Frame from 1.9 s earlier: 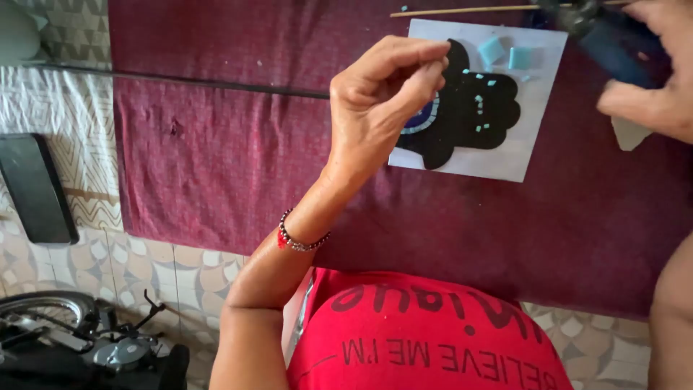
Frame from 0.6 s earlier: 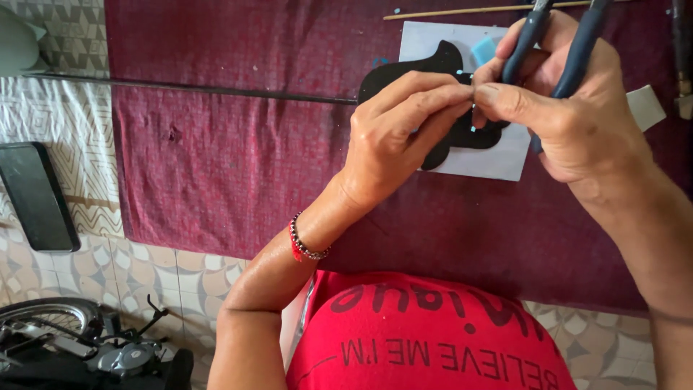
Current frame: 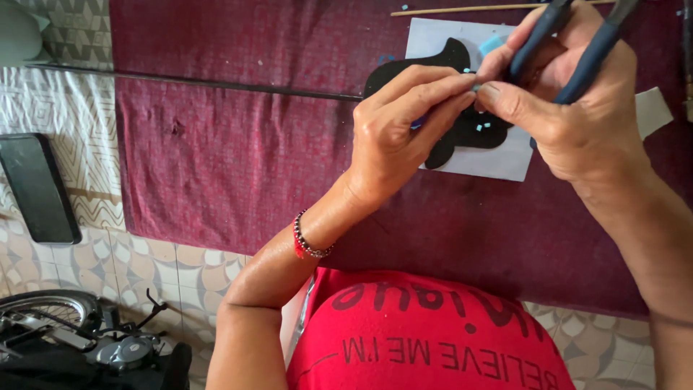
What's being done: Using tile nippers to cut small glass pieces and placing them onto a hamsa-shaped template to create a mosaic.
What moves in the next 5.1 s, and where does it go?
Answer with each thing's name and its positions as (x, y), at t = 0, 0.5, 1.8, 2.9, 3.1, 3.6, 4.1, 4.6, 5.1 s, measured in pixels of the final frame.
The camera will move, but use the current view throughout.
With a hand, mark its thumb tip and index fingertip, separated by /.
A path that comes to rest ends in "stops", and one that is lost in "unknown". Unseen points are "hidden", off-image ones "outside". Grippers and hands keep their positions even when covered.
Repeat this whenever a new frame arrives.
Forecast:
blue-handled tile nippers: (579, 24) (549, 45) (463, 91) (458, 87) (464, 86) (456, 87) (458, 83) (455, 88) (452, 85)
small light blue glass chip: (476, 88) (439, 63) (394, 30) (387, 20) (390, 21) (392, 27) (384, 22) stops
left hand: (467, 95)/(473, 76) (432, 68)/(427, 62) (390, 40)/(389, 32) (388, 38)/(387, 30) (395, 39)/(393, 31) (387, 37)/(387, 34) (384, 35)/(382, 30) (393, 41)/(389, 33) (388, 38)/(384, 30)
right hand: (480, 88)/(518, 46) (510, 117)/(494, 114) (469, 164)/(461, 165) (464, 154)/(447, 155) (472, 155)/(456, 157) (474, 167)/(440, 152) (467, 153)/(448, 149) (474, 171)/(425, 147) (461, 160)/(435, 148)

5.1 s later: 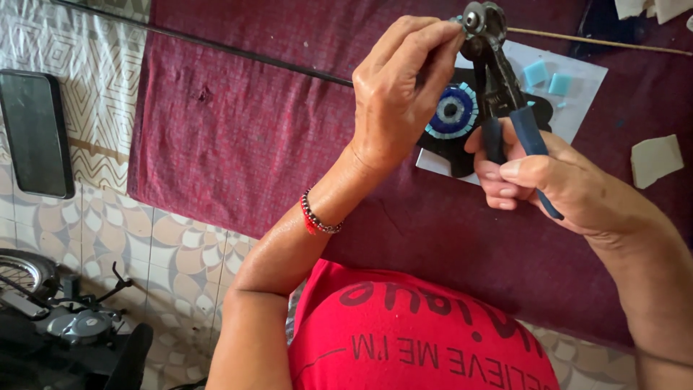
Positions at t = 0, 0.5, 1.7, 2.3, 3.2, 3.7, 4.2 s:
blue-handled tile nippers: (501, 95) (501, 98) (501, 95) (501, 96) (597, 53) (567, 61) hidden
small light blue glass chip: (458, 21) (461, 20) (459, 19) (459, 19) (433, 84) (423, 110) (424, 113)
left hand: (457, 38)/(456, 29) (454, 36)/(456, 30) (455, 36)/(456, 29) (454, 35)/(458, 28) (424, 86)/(425, 84) (418, 108)/(418, 109) (419, 107)/(415, 114)
right hand: (498, 169)/(471, 154) (504, 181)/(463, 155) (503, 164)/(465, 150) (495, 161)/(475, 153) (564, 108)/(600, 55) (556, 107)/(588, 40) unknown

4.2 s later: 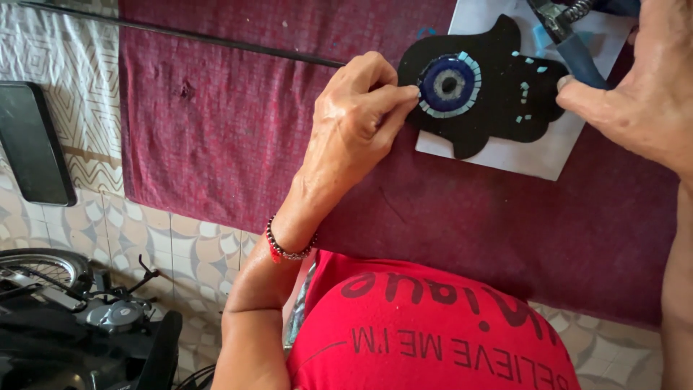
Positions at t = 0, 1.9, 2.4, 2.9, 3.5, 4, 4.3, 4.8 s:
blue-handled tile nippers: hidden (575, 24) (540, 51) (565, 193) (426, 196) (422, 187) (420, 188) (417, 188)
left hand: (411, 89)/(408, 98) (403, 99)/(414, 65) (404, 95)/(416, 70) (389, 123)/(409, 107) (379, 127)/(387, 137) (376, 126)/(387, 135) (376, 126)/(387, 136) (365, 125)/(376, 133)

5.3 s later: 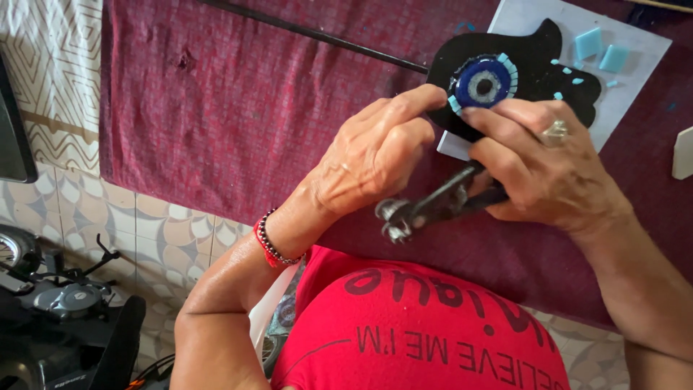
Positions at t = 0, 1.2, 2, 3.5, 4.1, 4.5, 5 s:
blue-handled tile nippers: (449, 198) (478, 214) (482, 214) (675, 116) (688, 87) (631, 60) (665, 76)
left hand: (414, 129)/(424, 130) (422, 125)/(430, 142) (424, 129)/(430, 146) (487, 65)/(520, 75) (581, 68)/(572, 72) (591, 65)/(596, 63) (559, 53)/(564, 60)
right hand: (464, 174)/(479, 144) (497, 171)/(498, 160) (506, 175)/(505, 160) (617, 133)/(672, 94) (634, 78)/(678, 60) (587, 85)/(642, 48) (595, 98)/(637, 78)

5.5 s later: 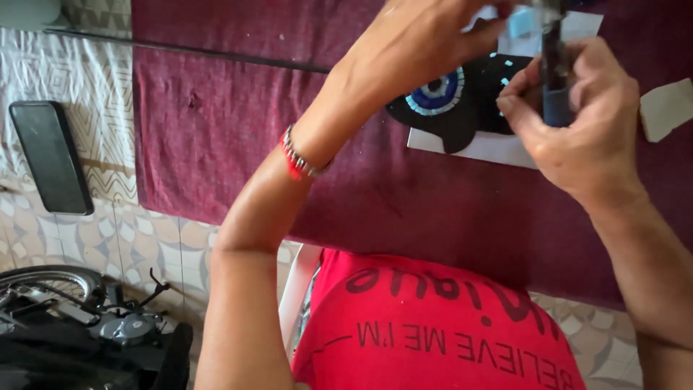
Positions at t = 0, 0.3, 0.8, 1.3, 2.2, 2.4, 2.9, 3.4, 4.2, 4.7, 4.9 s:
blue-handled tile nippers: (554, 65) (515, 65) (564, 60) (596, 54) (539, 52) (541, 50) (539, 47) (539, 49) (547, 38) stops
small light blue glass chip: hidden hidden hidden (447, 127) (415, 72) (407, 58) (398, 79) (402, 81) (419, 100) (427, 117) (432, 113)
right hand: (502, 97)/(532, 73) (483, 103)/(508, 85) (488, 100)/(508, 88) (530, 72)/(563, 48) (501, 104)/(583, 15) (507, 99)/(581, 15) (516, 86)/(582, 11) (511, 86)/(584, 9) (471, 103)/(484, 86) (429, 116)/(435, 111) (439, 108)/(443, 108)

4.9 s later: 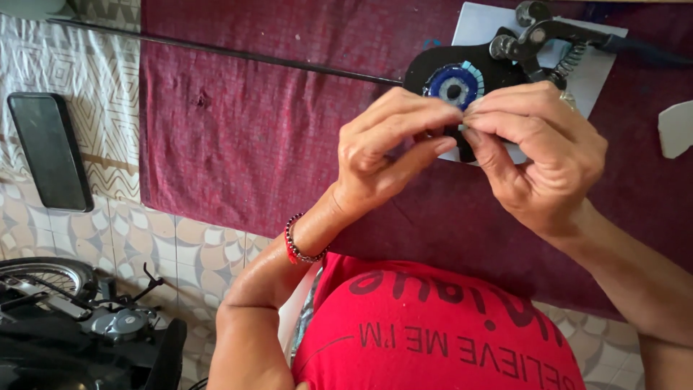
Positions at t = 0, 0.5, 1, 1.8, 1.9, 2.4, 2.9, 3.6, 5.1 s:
blue-handled tile nippers: (570, 53) (570, 53) (570, 53) (624, 41) (633, 52) (518, 124) (515, 123) (514, 123) (649, 58)
small light blue glass chip: (461, 127) (464, 125) (507, 110) (491, 81) (489, 77) (478, 58) (475, 59) (469, 59) hidden
left hand: (450, 139)/(448, 112) (454, 127)/(436, 104) (487, 108)/(484, 93) (464, 75)/(423, 54) (467, 75)/(417, 47) (467, 66)/(429, 43) (462, 61)/(440, 44) (461, 66)/(438, 45) (406, 103)/(424, 95)
right hand: (468, 121)/(472, 121) (467, 120)/(473, 121) (518, 112)/(531, 87) (618, 101)/(643, 56) (596, 126)/(592, 111) (519, 205)/(496, 196) (508, 195)/(489, 189) (504, 188)/(492, 184) (602, 122)/(589, 94)

